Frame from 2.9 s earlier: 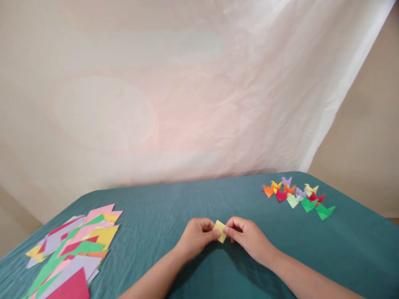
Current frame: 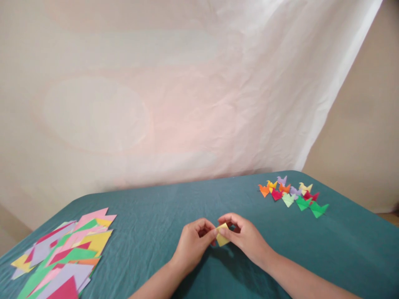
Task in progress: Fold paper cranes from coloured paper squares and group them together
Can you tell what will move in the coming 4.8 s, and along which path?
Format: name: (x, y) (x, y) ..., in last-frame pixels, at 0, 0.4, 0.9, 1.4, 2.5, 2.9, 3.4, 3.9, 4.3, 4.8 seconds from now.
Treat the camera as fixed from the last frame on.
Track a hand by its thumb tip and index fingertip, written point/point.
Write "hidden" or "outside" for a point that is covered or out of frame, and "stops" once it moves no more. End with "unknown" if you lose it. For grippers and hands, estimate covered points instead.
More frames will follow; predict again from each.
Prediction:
folded pale yellow paper: (223, 234) (222, 231) (220, 232) (217, 227) (215, 224) (222, 235) (221, 230) (226, 240) (220, 226) (220, 222)
left hand: (216, 229)/(216, 234) (219, 232)/(218, 237) (219, 231)/(219, 230) (213, 221)/(211, 227) (221, 231)/(217, 231) (225, 238)/(223, 243) (219, 231)/(218, 237) (220, 234)/(218, 242) (213, 225)/(212, 234) (215, 225)/(213, 234)
right hand: (222, 229)/(221, 225) (223, 227)/(225, 233) (223, 228)/(224, 232) (223, 229)/(226, 235) (223, 228)/(225, 234) (222, 231)/(224, 236) (224, 226)/(226, 233) (224, 228)/(227, 235) (226, 221)/(227, 234) (220, 231)/(222, 241)

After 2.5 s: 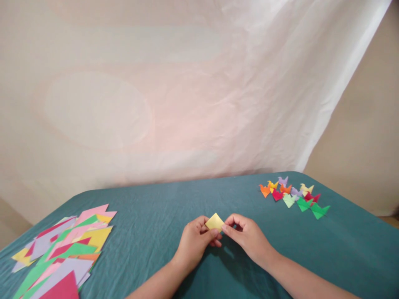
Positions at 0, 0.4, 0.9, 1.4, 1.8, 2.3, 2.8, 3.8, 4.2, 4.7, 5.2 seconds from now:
folded pale yellow paper: (215, 223) (222, 234) (221, 229) (225, 239) (220, 224) (220, 221) (213, 217) (219, 275) (222, 271) (224, 277) (223, 279)
left hand: (221, 230)/(217, 230) (225, 237)/(222, 242) (219, 230)/(218, 236) (220, 233)/(218, 241) (213, 224)/(212, 233) (215, 224)/(213, 233) (210, 219)/(207, 228) (204, 289)/(226, 277) (217, 273)/(219, 285) (218, 285)/(219, 294) (218, 285)/(219, 291)
right hand: (223, 227)/(225, 233) (222, 230)/(224, 235) (224, 225)/(226, 232) (224, 227)/(226, 234) (226, 220)/(227, 233) (220, 229)/(222, 240) (225, 221)/(225, 230) (235, 257)/(227, 265) (241, 288)/(232, 288) (237, 286)/(238, 298) (236, 283)/(238, 295)

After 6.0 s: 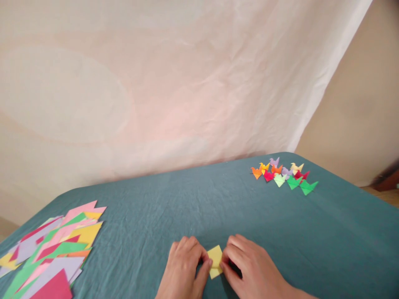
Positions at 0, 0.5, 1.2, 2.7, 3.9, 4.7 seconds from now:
left hand: (206, 260)/(207, 267) (208, 258)/(207, 268) (208, 259)/(212, 267) (207, 284)/(212, 270) (214, 282)/(209, 274) (207, 265)/(214, 260)
right hand: (228, 262)/(228, 269) (227, 261)/(228, 268) (231, 261)/(230, 267) (242, 277)/(229, 275) (229, 257)/(211, 252) (223, 252)/(216, 262)

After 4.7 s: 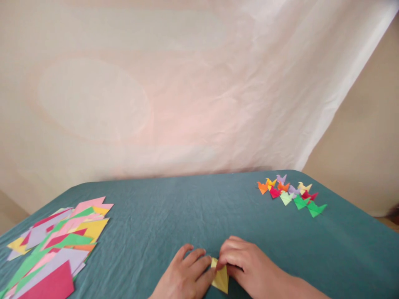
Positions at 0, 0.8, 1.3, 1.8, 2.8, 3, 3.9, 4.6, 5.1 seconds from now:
left hand: (210, 275)/(217, 271) (210, 284)/(217, 283) unknown
right hand: (226, 265)/(219, 274) (223, 274)/(223, 282) (222, 268)/(221, 275) (223, 268)/(221, 272) (222, 265)/(223, 269) (221, 265)/(223, 269) (223, 262)/(224, 270) stops

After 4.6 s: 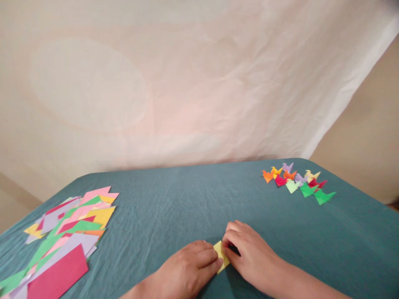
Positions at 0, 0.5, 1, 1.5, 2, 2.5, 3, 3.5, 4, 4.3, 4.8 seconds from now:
left hand: (214, 279)/(232, 272) (217, 279)/(234, 272) (217, 279)/(234, 273) (211, 277)/(232, 274) (206, 262)/(222, 264) (201, 269)/(224, 266) (199, 274)/(226, 280) (193, 280)/(223, 286) (187, 282)/(223, 286) (180, 283)/(221, 286) (180, 284)/(221, 287)
right hand: (227, 246)/(227, 253) (228, 246)/(228, 254) (230, 249)/(228, 253) (234, 260)/(230, 266) (237, 273)/(230, 273) (234, 283)/(225, 280) (231, 295)/(226, 295) (243, 270)/(233, 268) (245, 269)/(233, 266) (245, 270)/(229, 259) (251, 278)/(226, 265)

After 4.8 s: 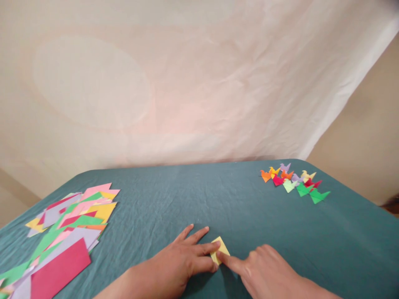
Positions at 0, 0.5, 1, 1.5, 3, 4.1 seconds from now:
folded pale yellow paper: (219, 250) (219, 251) (218, 250) (218, 250) (220, 226) (219, 224)
left hand: (181, 273)/(220, 276) (184, 271)/(222, 275) (209, 245)/(223, 242) (221, 265)/(220, 240) (217, 234)/(218, 242) (214, 228)/(215, 233)
right hand: (248, 270)/(225, 258) (248, 263)/(230, 254) (243, 224)/(229, 226) (241, 224)/(227, 224) (230, 232)/(229, 238) (226, 227)/(227, 232)

